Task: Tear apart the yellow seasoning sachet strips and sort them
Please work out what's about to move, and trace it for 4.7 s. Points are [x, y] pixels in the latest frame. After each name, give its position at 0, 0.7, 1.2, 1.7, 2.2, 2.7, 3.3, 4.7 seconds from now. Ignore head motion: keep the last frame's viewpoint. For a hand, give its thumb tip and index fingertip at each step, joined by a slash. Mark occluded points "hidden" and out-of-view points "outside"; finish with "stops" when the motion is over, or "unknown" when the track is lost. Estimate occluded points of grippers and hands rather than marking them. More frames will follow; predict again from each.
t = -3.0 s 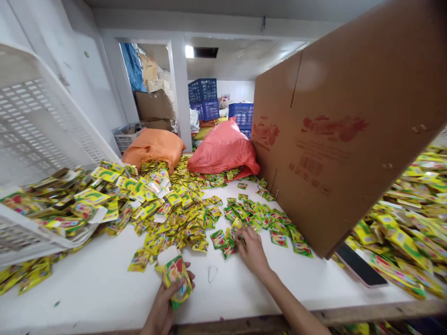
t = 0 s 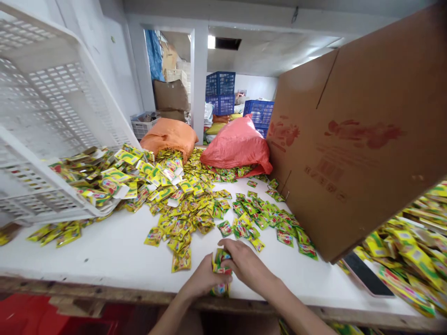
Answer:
small yellow-green carton: hidden hidden hidden hidden hidden [171, 198] [181, 236] [207, 270]
left hand: [231, 279]/[230, 265] [226, 263]/[226, 255] [219, 267]/[221, 267] [219, 266]/[222, 265] [214, 270]/[218, 260] [178, 206]/[177, 204] [166, 238]/[166, 233] [212, 272]/[210, 253]
right hand: [228, 257]/[221, 250] [226, 267]/[223, 266] [228, 270]/[221, 270] [228, 270]/[223, 264] [240, 280]/[234, 272] [254, 274]/[251, 278] [210, 228]/[207, 221] unknown

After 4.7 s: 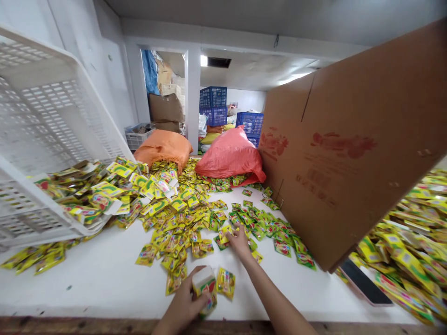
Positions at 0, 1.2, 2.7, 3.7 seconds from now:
left hand: [211, 292]/[208, 270] [222, 291]/[222, 283] [206, 287]/[208, 281] [208, 274]/[211, 277]

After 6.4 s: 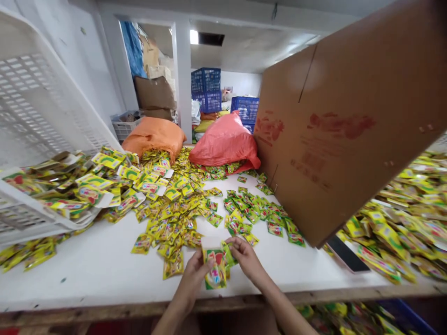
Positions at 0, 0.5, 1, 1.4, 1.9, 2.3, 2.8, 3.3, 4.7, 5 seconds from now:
small yellow-green carton: [214, 265] [227, 275] [219, 275] [219, 277] [218, 276] [215, 280] [218, 279] [218, 278] hidden hidden
green seasoning sachet: [230, 253] [241, 276] [244, 256] [222, 251] [217, 251] [214, 265] hidden hidden hidden hidden
left hand: [214, 258]/[214, 245] [227, 263]/[227, 251] [218, 269]/[220, 254] [219, 273]/[225, 257] [217, 271]/[222, 256] [216, 272]/[219, 260] [216, 270]/[216, 267] [215, 268]/[218, 265] unknown
right hand: [229, 245]/[226, 243] [241, 284]/[234, 260] [247, 255]/[241, 247] [229, 248]/[219, 251] [220, 252]/[214, 244] [223, 268]/[218, 263] stops

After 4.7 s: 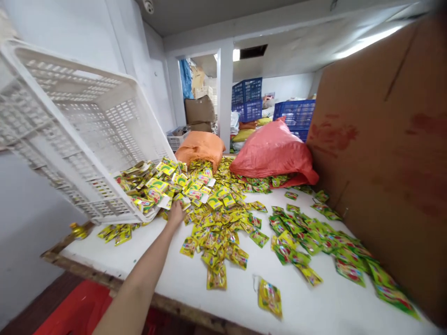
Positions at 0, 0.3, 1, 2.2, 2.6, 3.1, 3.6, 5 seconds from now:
small yellow-green carton: hidden [184, 206] hidden [242, 300] [254, 303] [254, 306] [261, 308] [260, 305]
green seasoning sachet: [259, 238] [259, 238] [260, 243] [279, 287] [258, 281] [257, 281] [262, 277] hidden

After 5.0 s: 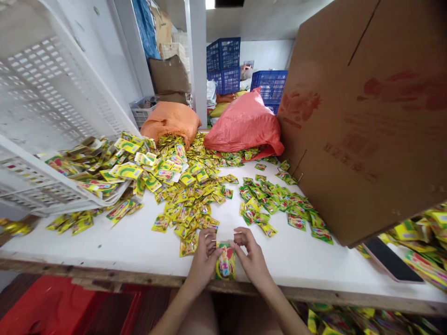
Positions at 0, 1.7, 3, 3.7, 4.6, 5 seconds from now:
small yellow-green carton: hidden hidden [233, 261] [235, 261] [254, 276] [241, 255]
bunch of green and yellow sachets: hidden hidden [273, 228] [265, 230] [268, 235] [269, 238]
left hand: [222, 246]/[220, 234] [156, 194]/[158, 187] [233, 243]/[229, 229] [236, 247]/[233, 238] [255, 259]/[255, 256] [245, 247]/[244, 239]
right hand: [234, 242]/[232, 234] [293, 269]/[288, 267] [283, 222]/[288, 222] [266, 232]/[266, 226] [263, 239]/[257, 244] [274, 238]/[267, 238]

